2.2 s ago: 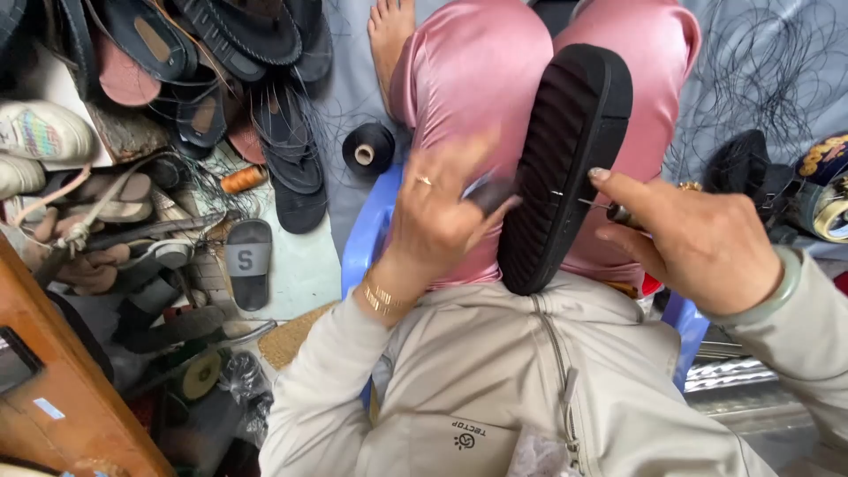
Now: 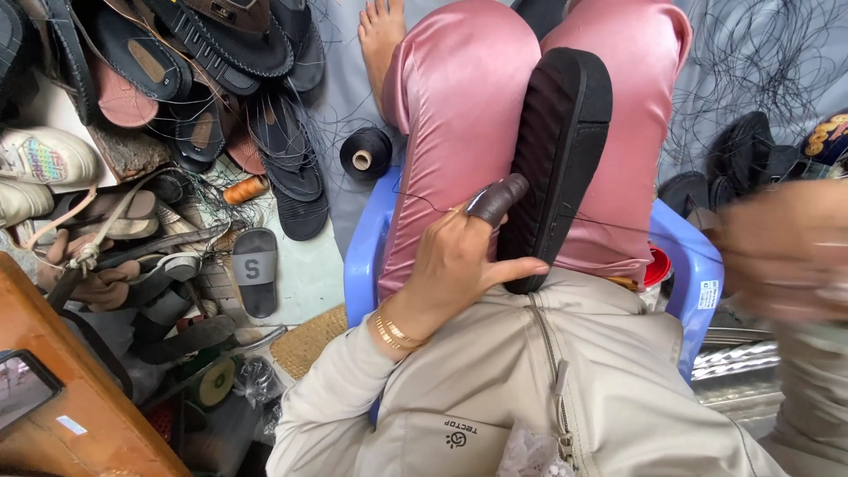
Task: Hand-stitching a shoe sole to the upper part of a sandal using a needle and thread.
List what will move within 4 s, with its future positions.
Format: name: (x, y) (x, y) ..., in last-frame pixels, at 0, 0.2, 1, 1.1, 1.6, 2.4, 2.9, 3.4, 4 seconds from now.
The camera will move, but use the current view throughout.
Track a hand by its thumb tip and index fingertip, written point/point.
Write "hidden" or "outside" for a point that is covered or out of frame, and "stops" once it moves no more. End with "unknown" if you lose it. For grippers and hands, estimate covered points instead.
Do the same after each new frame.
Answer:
stitching awl: hidden hidden (660, 199) (633, 211) (641, 216) (604, 213) (675, 198) (637, 215) (701, 237)
black stitching thread: (623, 225) (614, 211) (612, 204) (628, 191) (630, 191) (617, 199) (610, 203) (587, 211) (623, 202)
left hand: (535, 273)/(495, 216) (519, 282)/(506, 268) (382, 51)/(372, 63) (360, 82)/(329, 89) (548, 252)/(546, 124) (510, 245)/(509, 243) (570, 236)/(526, 175) (542, 260)/(501, 202) outside

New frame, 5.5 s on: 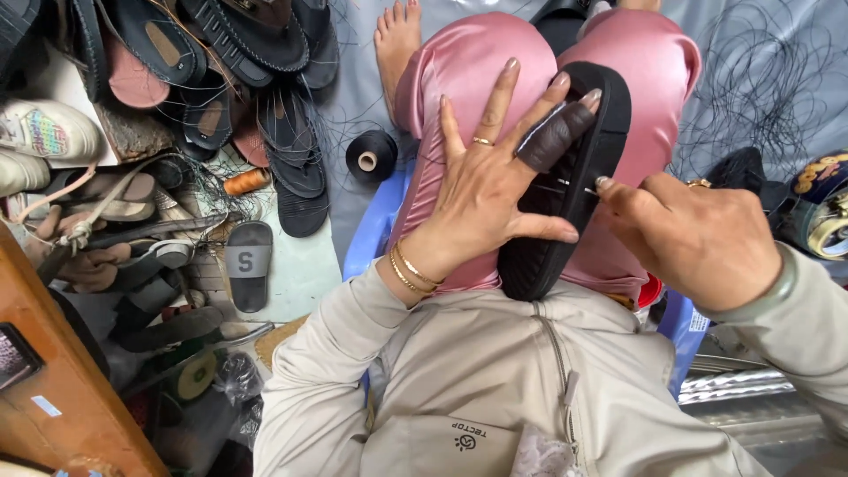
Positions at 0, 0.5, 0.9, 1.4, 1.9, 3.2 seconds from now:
black sandal: (567, 183) (567, 177) (584, 173) (579, 175) (591, 170) (568, 180)
stitching awl: (620, 201) (620, 207) (690, 204) (673, 211) (833, 253) (651, 197)
black stitching thread: hidden hidden (635, 195) (614, 199) (667, 211) (439, 143)
left hand: (577, 244)/(581, 110) (537, 192)/(522, 187) (599, 223)/(565, 147) (570, 255)/(524, 204) outside/(530, 29) (582, 238)/(590, 94)
right hand: (606, 213)/(611, 184) (616, 220)/(603, 164) (675, 231)/(628, 170) (639, 210)/(622, 201) (774, 264)/(773, 265) (672, 210)/(608, 177)

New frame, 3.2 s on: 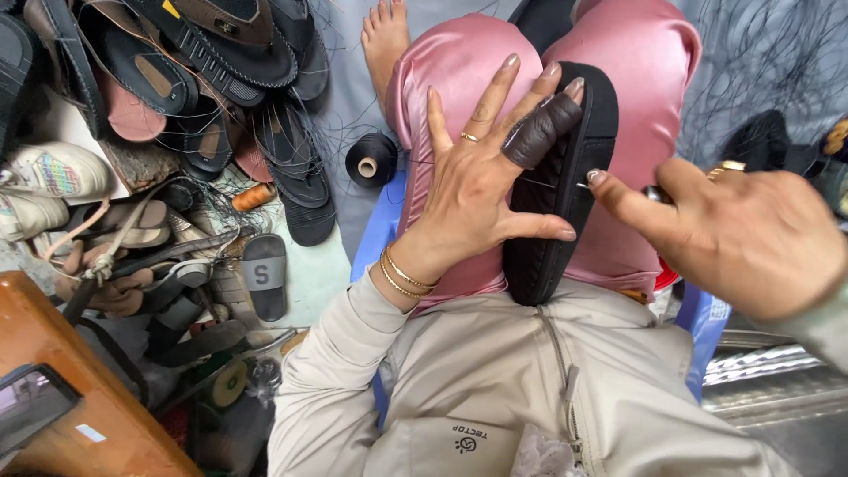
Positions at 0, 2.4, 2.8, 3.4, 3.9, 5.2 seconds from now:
black sandal: (562, 183) (595, 179) (595, 179) (572, 177) (570, 178) (570, 169)
stitching awl: (649, 196) hidden hidden (760, 175) (700, 200) (720, 166)
black stitching thread: (421, 162) hidden hidden (651, 191) (625, 195) (647, 178)
left hand: (579, 243)/(571, 98) (562, 145)/(553, 158) outside (601, 241)/(584, 91) (598, 251)/(565, 109) (421, 70)/(417, 76)

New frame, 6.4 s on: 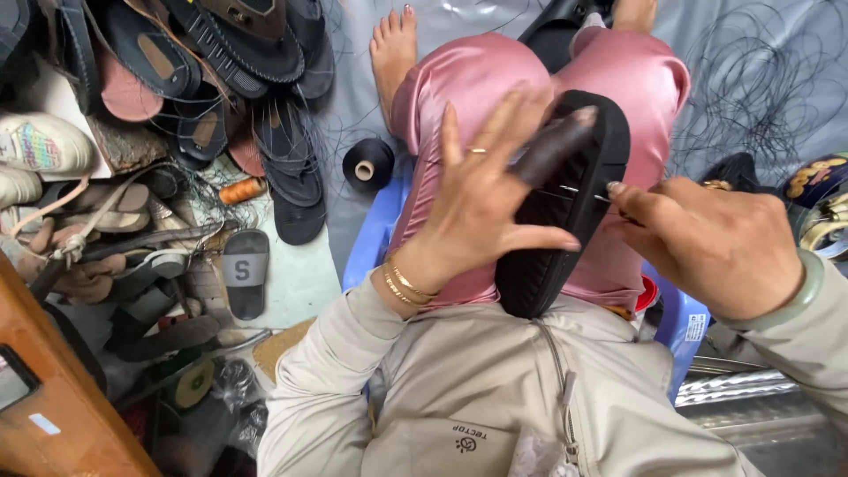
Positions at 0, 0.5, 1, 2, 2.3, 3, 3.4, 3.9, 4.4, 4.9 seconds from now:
black sandal: (563, 204) (562, 230) (565, 231) (574, 192) (587, 192) (571, 203) (567, 208) (572, 203) stops
stitching awl: (625, 208) hidden hidden (658, 202) (665, 208) (681, 223) (619, 209) (629, 218) (693, 220) (696, 221)
black stitching thread: hidden hidden hidden (554, 192) (644, 208) (659, 194) (654, 199) (647, 207) (641, 214) (634, 223)
left hand: (574, 239)/(575, 130) (544, 204)/(550, 186) (531, 227)/(513, 240) (557, 220)/(530, 203) (594, 222)/(573, 149) (582, 254)/(583, 125) (583, 256)/(585, 128) (544, 245)/(541, 227) (590, 238)/(546, 161) (565, 273)/(540, 217)
right hand: (618, 221)/(622, 188) (621, 225)/(595, 175) (629, 227)/(605, 192) (639, 219)/(603, 180) unknown

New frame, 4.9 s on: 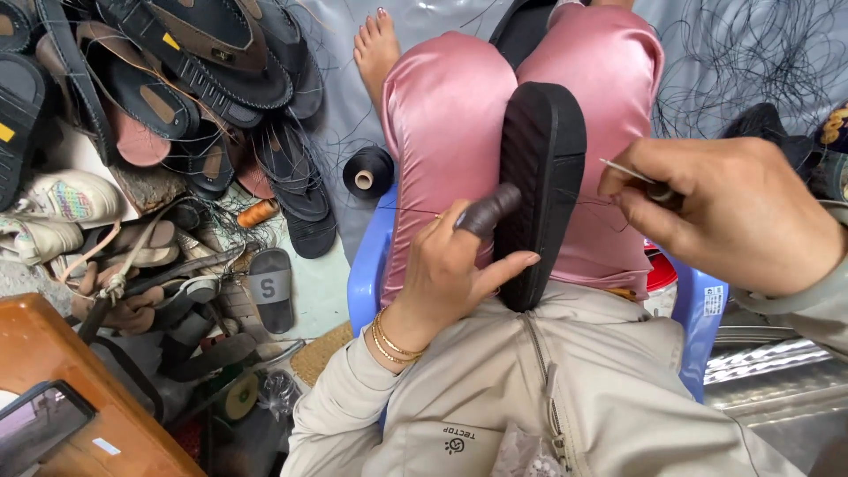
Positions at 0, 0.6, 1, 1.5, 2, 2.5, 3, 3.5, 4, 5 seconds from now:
stitching awl: (660, 192) (701, 196) (683, 216) (650, 188) (653, 183) (609, 185) (604, 191) (609, 188) (713, 193) (756, 179)
black stitching thread: (594, 203) (615, 196) (618, 189) (603, 190) (598, 177) (592, 162) (582, 138) (601, 99) (616, 182) (609, 181)
left hand: (536, 259)/(503, 206) (509, 255)/(474, 251) outside/(468, 32) (368, 114)/(316, 50) (556, 227)/(534, 98) (559, 227)/(536, 99) (507, 281)/(514, 274) (535, 200)/(520, 178) (575, 209)/(515, 170) (522, 252)/(475, 238)
right hand: (625, 201)/(615, 196) (643, 215)/(650, 218) (638, 211)/(643, 211) (644, 208)/(604, 163) (632, 216)/(586, 169) (594, 205)/(585, 171) (596, 207)/(573, 147) (600, 202)/(577, 149) (745, 246)/(705, 198) (682, 211)/(700, 216)

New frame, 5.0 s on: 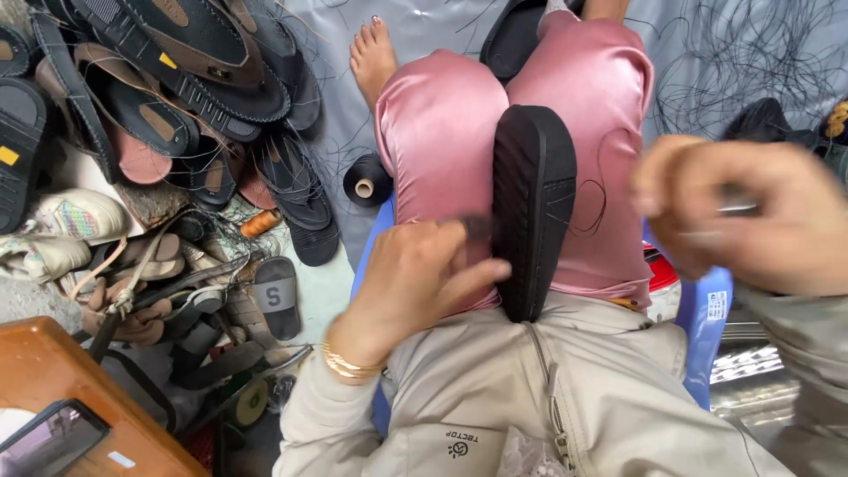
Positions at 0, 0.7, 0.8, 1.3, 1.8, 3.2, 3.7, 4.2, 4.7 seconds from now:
stitching awl: (735, 204) (752, 223) (708, 235) (707, 197) (637, 201) (610, 211) (715, 187) (752, 203) (688, 187)
black stitching thread: (592, 205) (619, 204) (612, 215) (609, 208) hidden (504, 204) (610, 213) (608, 211) (592, 208)
left hand: (512, 271)/(466, 258) (496, 112)/(480, 93) outside/(415, 13) (285, 104)/(291, 101) (545, 243)/(518, 122) (515, 226)/(481, 174) (556, 276)/(521, 233) (495, 256)/(506, 263) unknown
right hand: (665, 235)/(683, 239) (696, 238)/(708, 238) (653, 238)/(658, 238) (692, 199)/(678, 165) (628, 225)/(579, 181) (593, 220)/(559, 173) (663, 226)/(655, 200) (669, 230)/(673, 236) (631, 195)/(640, 185)

